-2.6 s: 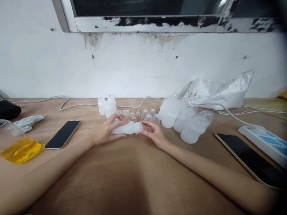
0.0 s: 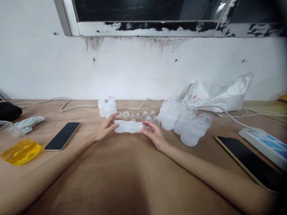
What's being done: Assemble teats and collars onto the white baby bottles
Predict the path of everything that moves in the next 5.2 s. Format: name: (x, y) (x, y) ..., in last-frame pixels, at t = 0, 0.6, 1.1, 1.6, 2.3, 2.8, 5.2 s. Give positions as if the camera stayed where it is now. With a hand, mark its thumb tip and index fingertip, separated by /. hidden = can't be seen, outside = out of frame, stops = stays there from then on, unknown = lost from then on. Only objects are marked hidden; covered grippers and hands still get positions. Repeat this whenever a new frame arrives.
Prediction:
white baby bottle: (126, 127) (126, 127) (126, 130) (121, 123) (118, 121) (120, 122) hidden
clear collar with teat: (140, 127) (141, 127) (140, 131) (133, 119) (130, 117) (133, 119) hidden
clear dome cap: (148, 119) (148, 119) (148, 119) (147, 122) (148, 114) (142, 117) hidden
left hand: (120, 126)/(122, 116) (121, 134)/(124, 120) (124, 135)/(125, 126) (120, 124)/(119, 120) (116, 121)/(116, 119) (118, 122)/(118, 119) (124, 133)/(125, 125)
right hand: (141, 129)/(141, 123) (140, 133)/(140, 125) (138, 136)/(139, 127) (148, 123)/(146, 116) (154, 114)/(153, 110) (146, 121)/(146, 112) unknown

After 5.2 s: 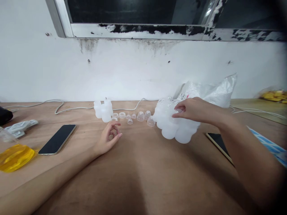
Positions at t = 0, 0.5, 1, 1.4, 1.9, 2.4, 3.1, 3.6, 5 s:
clear dome cap: (151, 121) (151, 121) hidden hidden hidden (145, 123) (145, 125) stops
clear dome cap: (148, 115) (148, 115) (147, 115) (147, 115) hidden hidden (139, 122) (141, 120) (141, 120)
clear screw collar: (114, 120) (114, 120) (114, 120) (114, 120) (114, 120) (114, 120) (114, 120) (114, 120) (118, 129)
left hand: (121, 134)/(122, 125) (121, 134)/(122, 126) (122, 134)/(122, 126) (122, 134)/(122, 126) (122, 134)/(122, 126) (122, 135)/(122, 127) (122, 134)/(123, 127) (122, 154)/(127, 135) (118, 132)/(119, 130)

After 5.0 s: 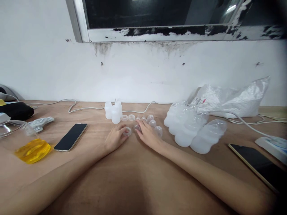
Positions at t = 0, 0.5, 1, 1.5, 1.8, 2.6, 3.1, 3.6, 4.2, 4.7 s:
clear screw collar: (128, 131) (134, 131) (139, 136) (140, 137) (141, 139) (140, 136) stops
clear silicone teat: (137, 127) (145, 137) (142, 136) (140, 136) (140, 138) (140, 136) stops
left hand: (127, 135)/(128, 133) (134, 134)/(132, 125) (138, 143)/(137, 134) (138, 143)/(138, 133) (138, 140)/(138, 134) (140, 137)/(136, 135) (141, 138)/(137, 137) (139, 138)/(135, 136) (139, 134)/(137, 135) (139, 134)/(137, 137)
right hand: (138, 130)/(135, 122) (144, 140)/(144, 132) (141, 140)/(139, 132) (144, 134)/(140, 132) (142, 136)/(140, 135) (140, 138)/(142, 135) (141, 138)/(143, 137) (141, 138)/(142, 136) (141, 133)/(142, 133) (141, 133)/(142, 136)

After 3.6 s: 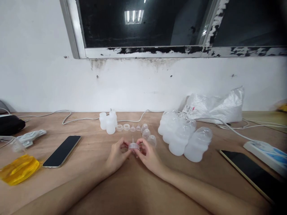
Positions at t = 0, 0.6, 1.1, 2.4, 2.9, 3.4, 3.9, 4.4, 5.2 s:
left hand: (133, 149)/(130, 147) (133, 144)/(132, 145) (133, 145)/(131, 147) (134, 148)/(130, 148) (132, 150)/(127, 148) (132, 147)/(130, 148) (131, 146)/(130, 148) (128, 147)/(131, 143) (113, 128)/(108, 123)
right hand: (135, 149)/(137, 146) (135, 143)/(136, 143) (134, 143)/(136, 146) (133, 146)/(137, 145) (133, 148)/(135, 147) (134, 146)/(136, 145) (134, 147)/(135, 148) (131, 149)/(131, 141) (130, 152)/(130, 142)

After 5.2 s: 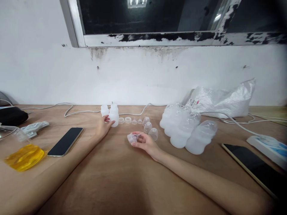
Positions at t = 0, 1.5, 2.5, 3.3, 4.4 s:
white baby bottle: (114, 117) (127, 127) (127, 131) (127, 132) (128, 128)
clear screw collar: (132, 139) (142, 123) (140, 131) stops
clear silicone teat: (135, 138) (147, 123) (145, 131) stops
left hand: (114, 121)/(109, 116) (122, 129)/(124, 124) (124, 136)/(125, 121) (121, 127)/(125, 125) (121, 129)/(123, 122)
right hand: (132, 144)/(132, 134) (143, 129)/(142, 120) (139, 136)/(140, 126) stops

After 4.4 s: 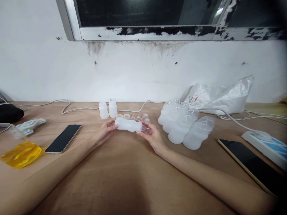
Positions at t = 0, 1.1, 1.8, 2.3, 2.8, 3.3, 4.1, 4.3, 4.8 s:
clear dome cap: (153, 127) (153, 127) (153, 127) (153, 127) (153, 127) (153, 127) (150, 124) (149, 123) (147, 122)
white baby bottle: (126, 124) (127, 127) (127, 129) (126, 129) (125, 130) (125, 129) (120, 121) (120, 121) (121, 123)
clear screw collar: (139, 127) (140, 127) (140, 129) (139, 129) (139, 129) (138, 129) (131, 117) (131, 117) (133, 120)
clear silicone teat: (144, 127) (145, 127) (144, 129) (143, 129) (143, 130) (143, 129) (134, 116) (135, 116) (137, 119)
left hand: (119, 126)/(121, 118) (120, 131)/(121, 122) (122, 137)/(124, 123) (122, 131)/(124, 124) (121, 132)/(123, 125) (120, 127)/(123, 123) (113, 119)/(118, 120) (114, 119)/(118, 119) (116, 120)/(120, 120)
right hand: (138, 132)/(140, 122) (139, 132)/(140, 123) (139, 133)/(139, 125) (137, 134)/(138, 125) (137, 135)/(138, 126) (137, 134)/(141, 122) (151, 125)/(152, 119) stops

